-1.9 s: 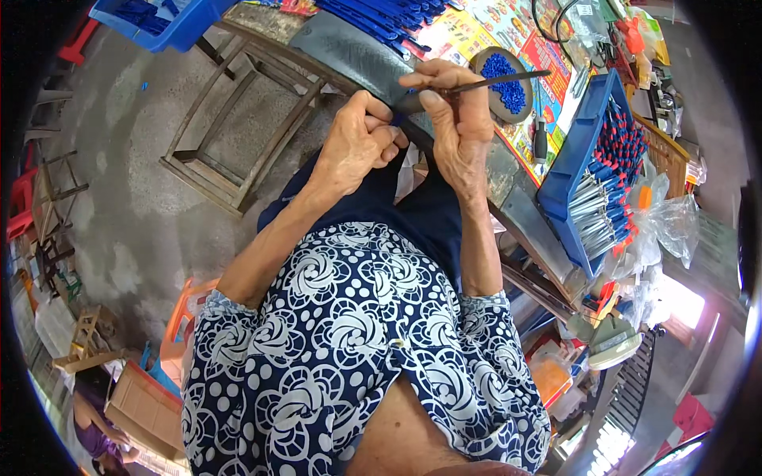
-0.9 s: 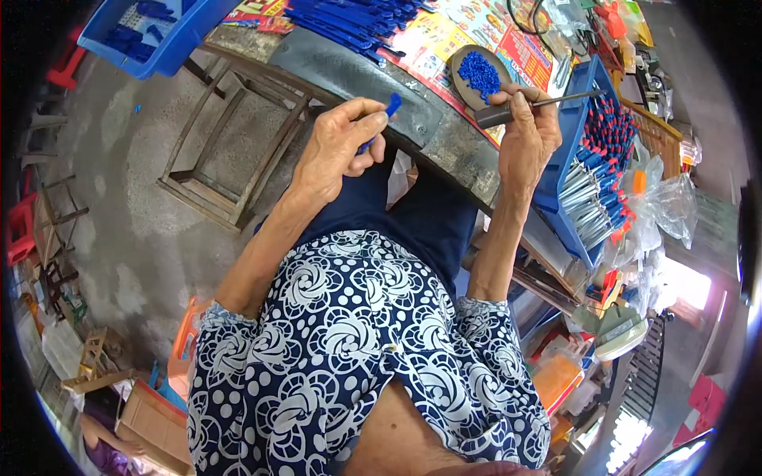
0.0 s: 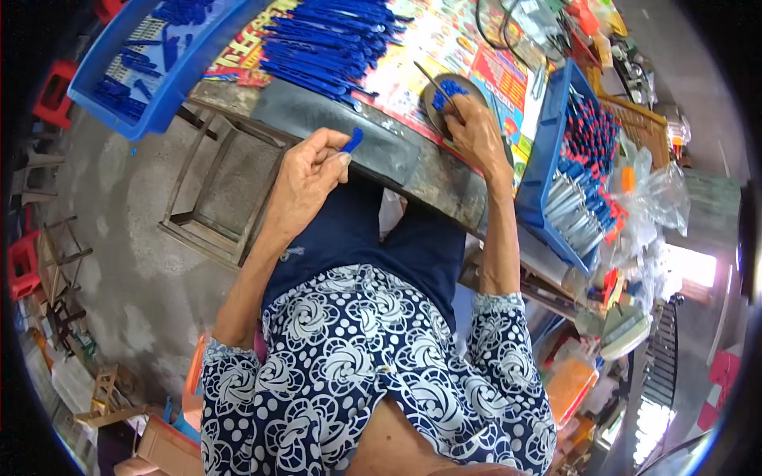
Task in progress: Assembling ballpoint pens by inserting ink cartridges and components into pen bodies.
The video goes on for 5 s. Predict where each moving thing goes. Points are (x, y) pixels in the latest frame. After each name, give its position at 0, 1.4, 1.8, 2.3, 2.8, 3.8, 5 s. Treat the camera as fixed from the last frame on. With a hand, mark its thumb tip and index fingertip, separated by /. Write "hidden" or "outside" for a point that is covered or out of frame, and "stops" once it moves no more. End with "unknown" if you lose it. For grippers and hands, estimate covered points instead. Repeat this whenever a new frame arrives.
metal file with dark handle: (448, 99) (469, 111) (464, 117) (472, 118) (451, 115) stops
blue plastic pen body: hidden hidden hidden outside (406, 116) (404, 124) (408, 128)
left hand: (346, 158)/(352, 147) (196, 22)/(196, 21) (195, 45)/(190, 39) outside (408, 129)/(408, 124) (407, 128)/(400, 120) (406, 133)/(405, 126)
right hand: (451, 114)/(454, 110) (461, 119)/(466, 122) (459, 128)/(462, 130) (446, 121)/(446, 123) (421, 122)/(418, 127) stops

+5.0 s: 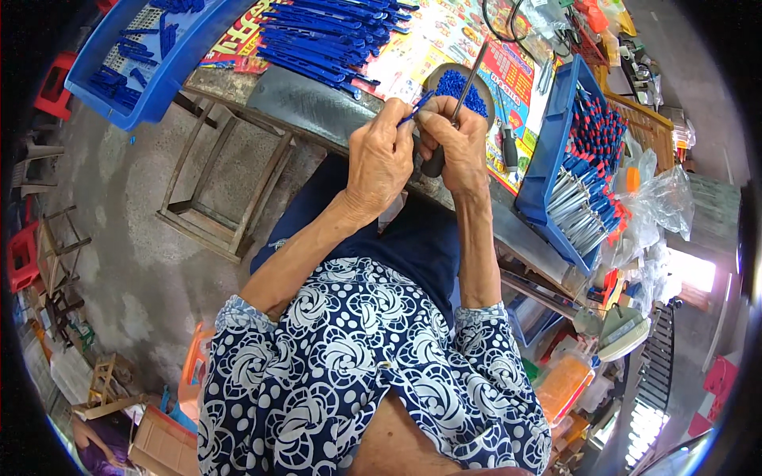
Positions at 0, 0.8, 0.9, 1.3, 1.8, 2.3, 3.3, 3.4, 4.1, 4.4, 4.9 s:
metal file with dark handle: (457, 108) (451, 115) (452, 112) (422, 124) (449, 143) (504, 131) (461, 93) stops
blue plastic pen body: (410, 115) (380, 135) (371, 143) (358, 161) (363, 156) (364, 156) hidden hidden hidden hidden hidden
left hand: (407, 121)/(407, 114) (374, 151)/(375, 138) (366, 160)/(363, 144) (361, 172)/(352, 163) (361, 170)/(350, 162) (366, 148)/(373, 149) (335, 22)/(332, 17) (339, 13)/(336, 8) outside/(386, 1) outside (171, 28)/(168, 25)
right hand: (424, 114)/(422, 117) (445, 111)/(430, 101) (442, 111)/(427, 94) (382, 134)/(380, 123) (409, 138)/(406, 129) (506, 115)/(496, 108) (464, 106)/(467, 107) stops

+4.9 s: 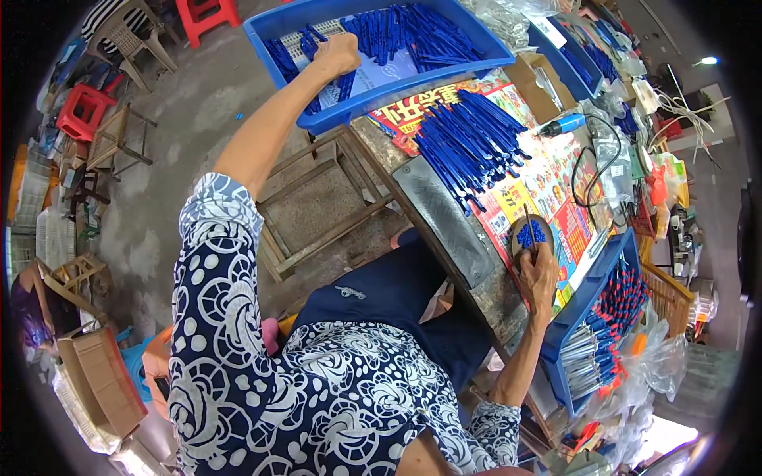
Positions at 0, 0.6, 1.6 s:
metal file with dark handle: (532, 239) (532, 245) (549, 259)
left hand: (350, 59)/(347, 53) (350, 57)/(347, 49) (370, 16)/(356, 25)

